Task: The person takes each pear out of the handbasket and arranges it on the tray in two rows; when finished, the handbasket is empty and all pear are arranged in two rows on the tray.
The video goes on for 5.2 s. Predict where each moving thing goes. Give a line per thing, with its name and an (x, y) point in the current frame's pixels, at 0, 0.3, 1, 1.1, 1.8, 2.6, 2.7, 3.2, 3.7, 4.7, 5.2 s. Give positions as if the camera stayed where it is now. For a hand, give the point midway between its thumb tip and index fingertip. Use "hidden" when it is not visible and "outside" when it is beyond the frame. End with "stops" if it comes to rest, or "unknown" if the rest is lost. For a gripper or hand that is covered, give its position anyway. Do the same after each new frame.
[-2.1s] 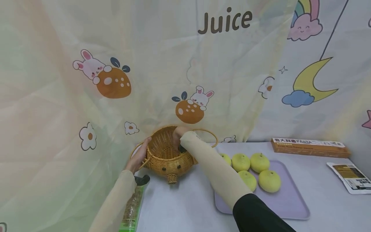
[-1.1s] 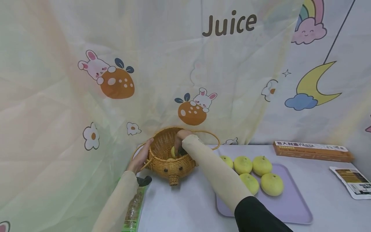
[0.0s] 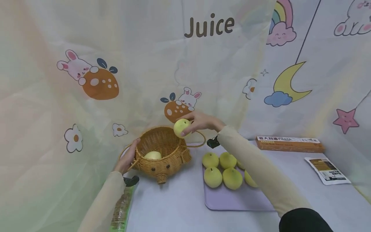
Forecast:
yellow-green pear: (183, 128) (194, 132) (222, 149) (223, 150) (226, 178) (220, 194) (220, 194) (220, 195) (218, 195) (215, 197) (215, 197)
right hand: (180, 129) (193, 131) (220, 147) (222, 148) (224, 176) (217, 195) (217, 196) (217, 197) (215, 193) (184, 132) (157, 137)

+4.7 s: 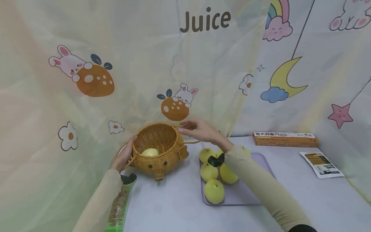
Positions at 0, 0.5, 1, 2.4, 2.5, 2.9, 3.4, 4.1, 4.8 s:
yellow-green pear: (150, 154) (150, 154) (150, 154) (149, 154) (150, 154) (151, 154) (151, 153) (163, 135) (193, 132)
right hand: (180, 129) (153, 134) (153, 148) (147, 154) (147, 156) (150, 157) (151, 154) (162, 136) (189, 133)

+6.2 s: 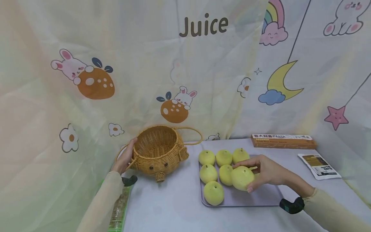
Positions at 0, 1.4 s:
yellow-green pear: (242, 178) (238, 192)
right hand: (242, 178) (237, 197)

